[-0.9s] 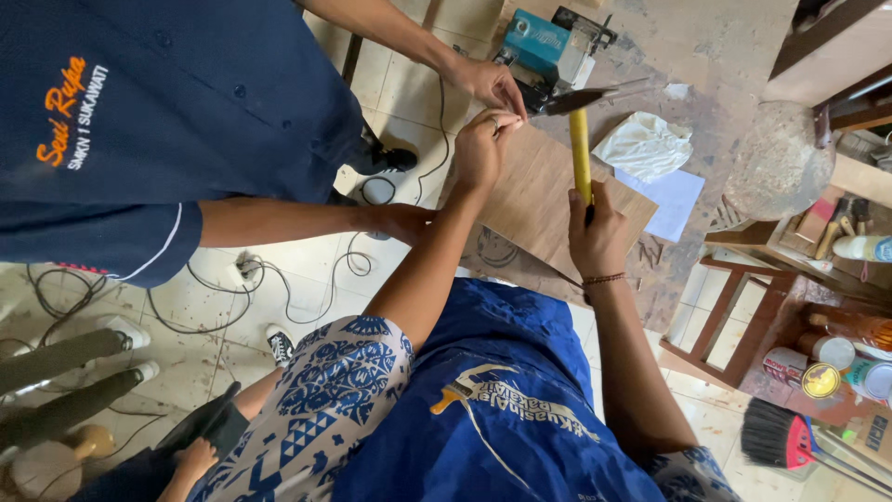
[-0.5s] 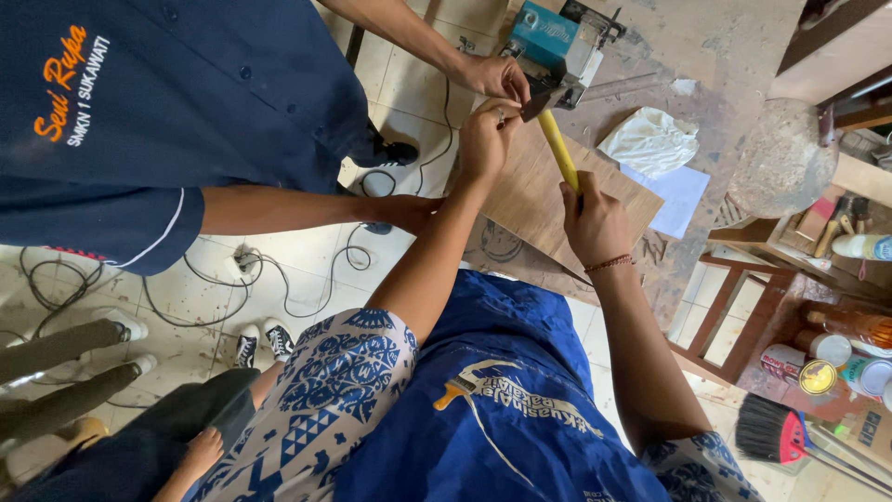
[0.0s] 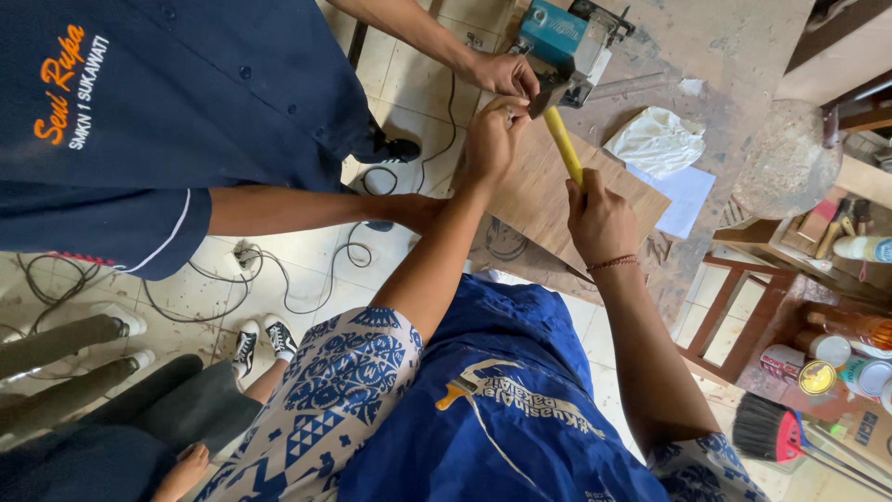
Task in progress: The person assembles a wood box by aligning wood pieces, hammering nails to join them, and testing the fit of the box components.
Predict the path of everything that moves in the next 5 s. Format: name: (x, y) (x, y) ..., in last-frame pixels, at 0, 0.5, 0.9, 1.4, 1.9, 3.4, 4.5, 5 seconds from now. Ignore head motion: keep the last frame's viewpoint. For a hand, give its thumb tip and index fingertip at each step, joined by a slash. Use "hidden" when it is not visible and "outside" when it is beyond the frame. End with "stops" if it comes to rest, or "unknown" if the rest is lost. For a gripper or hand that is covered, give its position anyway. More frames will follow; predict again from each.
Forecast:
hammer with yellow handle: (569, 153) (571, 152) (568, 152) (568, 155) (603, 183) (596, 184) (583, 137) (579, 138)
right hand: (567, 184)/(582, 181) (571, 184)/(582, 181) (573, 186)/(580, 184) (568, 187)/(578, 186) (601, 192)/(587, 198) (597, 195)/(581, 203) (582, 164)/(595, 164) (579, 164)/(593, 160)

